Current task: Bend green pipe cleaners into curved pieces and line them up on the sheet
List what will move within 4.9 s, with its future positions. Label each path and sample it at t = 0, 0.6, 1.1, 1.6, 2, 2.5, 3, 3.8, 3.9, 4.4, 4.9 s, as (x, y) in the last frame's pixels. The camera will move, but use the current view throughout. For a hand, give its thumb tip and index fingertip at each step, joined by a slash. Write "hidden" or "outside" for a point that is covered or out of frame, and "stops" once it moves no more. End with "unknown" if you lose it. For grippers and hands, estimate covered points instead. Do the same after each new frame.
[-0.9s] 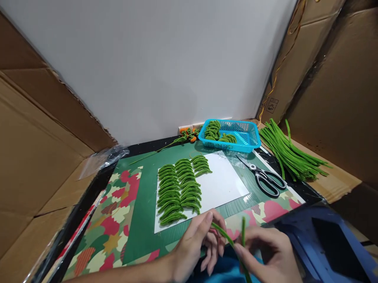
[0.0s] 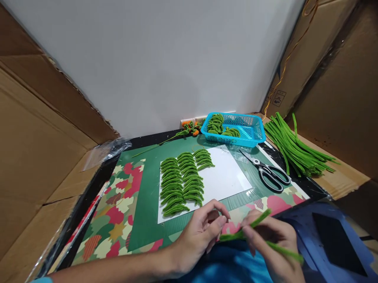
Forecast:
green pipe cleaner: (241, 234) (241, 220) (246, 228) (247, 228) (239, 230) (241, 223) (238, 225) (235, 233) (236, 232) stops
left hand: (225, 216)/(227, 221) (234, 222)/(237, 218) (226, 212)/(228, 239) (223, 206)/(240, 222) (223, 204)/(239, 244) (229, 215)/(246, 227) (228, 216)/(244, 226) (230, 216)/(229, 226) (230, 217)/(229, 229) (225, 213)/(226, 226) (226, 214)/(227, 227)
right hand: (241, 225)/(241, 232) (245, 216)/(248, 219) (238, 228)/(241, 230) (235, 223)/(236, 236) (236, 231)/(238, 236) (243, 219)/(242, 231) (238, 225)/(239, 235) (239, 237)/(240, 248) (240, 236)/(241, 249) (241, 232)/(239, 228) (245, 234)/(245, 238)

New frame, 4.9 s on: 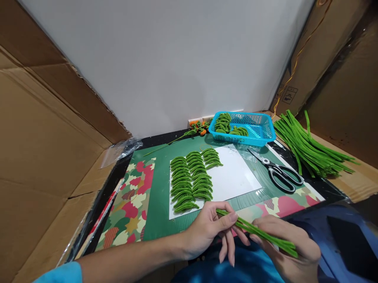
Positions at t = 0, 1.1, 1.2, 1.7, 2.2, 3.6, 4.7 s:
green pipe cleaner: (247, 226) (243, 228) (242, 224) (237, 218) (240, 218) (242, 227) (243, 229)
left hand: (236, 211)/(236, 224) (238, 214)/(237, 226) (236, 212)/(237, 224) (239, 212)/(233, 221) (241, 215)/(237, 219) (245, 224)/(236, 229) (247, 228)/(243, 232)
right hand: (255, 232)/(256, 235) (252, 233)/(253, 238) (251, 228)/(249, 230) (246, 227)/(239, 225) (249, 227)/(241, 228) (248, 232)/(244, 227) (253, 234)/(242, 230)

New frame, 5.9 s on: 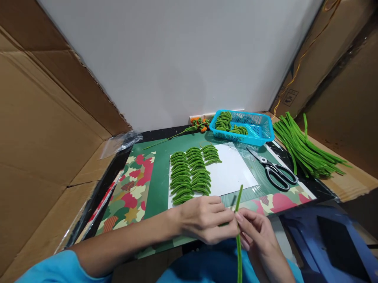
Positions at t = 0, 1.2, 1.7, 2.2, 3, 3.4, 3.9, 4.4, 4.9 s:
green pipe cleaner: (238, 228) (238, 216) (235, 217) (262, 206) (245, 208) (235, 209) (235, 209) (245, 210) (241, 215)
left hand: (235, 227)/(233, 229) (238, 212)/(233, 218) (244, 211)/(228, 213) (252, 232)/(242, 218) (239, 195)/(236, 212) (241, 201)/(236, 209) (238, 204)/(232, 214) (244, 216)/(236, 223) (246, 226)/(234, 226)
right hand: (236, 213)/(234, 228) (240, 213)/(238, 221) (237, 219)/(231, 220) (264, 206)/(261, 206) (247, 209)/(243, 213) (233, 213)/(228, 222) (237, 214)/(236, 222) (243, 212)/(244, 221) (241, 207)/(242, 223)

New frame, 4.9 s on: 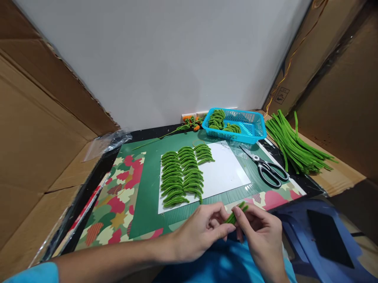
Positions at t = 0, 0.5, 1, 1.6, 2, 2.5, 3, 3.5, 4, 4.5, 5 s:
green pipe cleaner: (233, 216) (227, 209) (224, 209) (225, 209) (223, 208) (218, 210) (218, 213) (221, 214) (221, 216) (222, 214) (226, 217)
left hand: (238, 228)/(226, 227) (233, 211)/(230, 216) (233, 210)/(226, 209) (231, 208)/(224, 215) (230, 206)/(223, 215) (231, 210)/(218, 219) (232, 215)/(224, 221) (235, 219)/(227, 224) (233, 222)/(227, 224) (236, 219)/(229, 223) (238, 223)/(229, 225)
right hand: (233, 208)/(234, 224) (235, 207)/(232, 204) (235, 206)/(238, 204) (232, 206)/(233, 203) (229, 209)/(226, 210) (231, 212)/(227, 211) (235, 211)/(230, 213) (236, 210)/(232, 211) (238, 214)/(237, 217) (239, 213)/(235, 200) (241, 210)/(235, 210)

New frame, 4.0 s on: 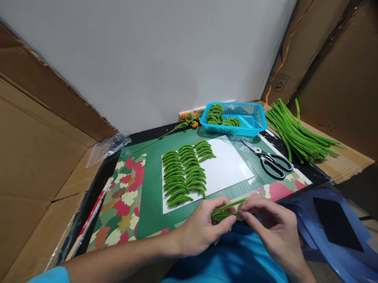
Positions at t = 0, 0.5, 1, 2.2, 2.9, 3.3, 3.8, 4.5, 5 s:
green pipe cleaner: (224, 212) (226, 210) (229, 212) (219, 203) (219, 203) (218, 203) (218, 208) (215, 222) (226, 206)
left hand: (238, 217)/(232, 219) (240, 214)/(234, 218) (243, 218)/(234, 220) (234, 202)/(230, 206) (232, 201)/(228, 208) (232, 201)/(229, 208) (235, 206)/(228, 213) (231, 223)/(230, 231) (233, 209)/(236, 209)
right hand: (241, 209)/(241, 212) (242, 208)/(237, 196) (244, 205)/(239, 205) (237, 215)/(228, 198) (237, 216)/(230, 216) (233, 216)/(227, 200) (237, 212)/(229, 207) (233, 218)/(233, 238) (237, 204)/(237, 221)

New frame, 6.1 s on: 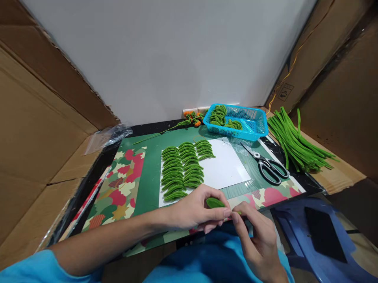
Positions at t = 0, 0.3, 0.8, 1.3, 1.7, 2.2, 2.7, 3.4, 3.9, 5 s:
green pipe cleaner: (217, 204) (231, 218) (216, 211) (219, 211) (224, 217) (223, 204) (223, 204) (222, 204) hidden (226, 199)
left hand: (238, 215)/(228, 218) (227, 230)/(211, 240) (238, 219)/(227, 224) (233, 215)/(230, 218) (227, 213)/(229, 216) (229, 195)/(219, 221) (224, 207)/(220, 214) (232, 202)/(216, 209) (226, 219)/(228, 216) (232, 204)/(224, 219)
right hand: (235, 216)/(229, 227) (232, 213)/(232, 234) (235, 221)/(228, 230) (233, 212)/(227, 221) (230, 212)/(226, 222) (232, 210)/(223, 212) (230, 207)/(226, 218) (234, 209)/(224, 210) (229, 201)/(224, 218) (242, 196)/(236, 203)

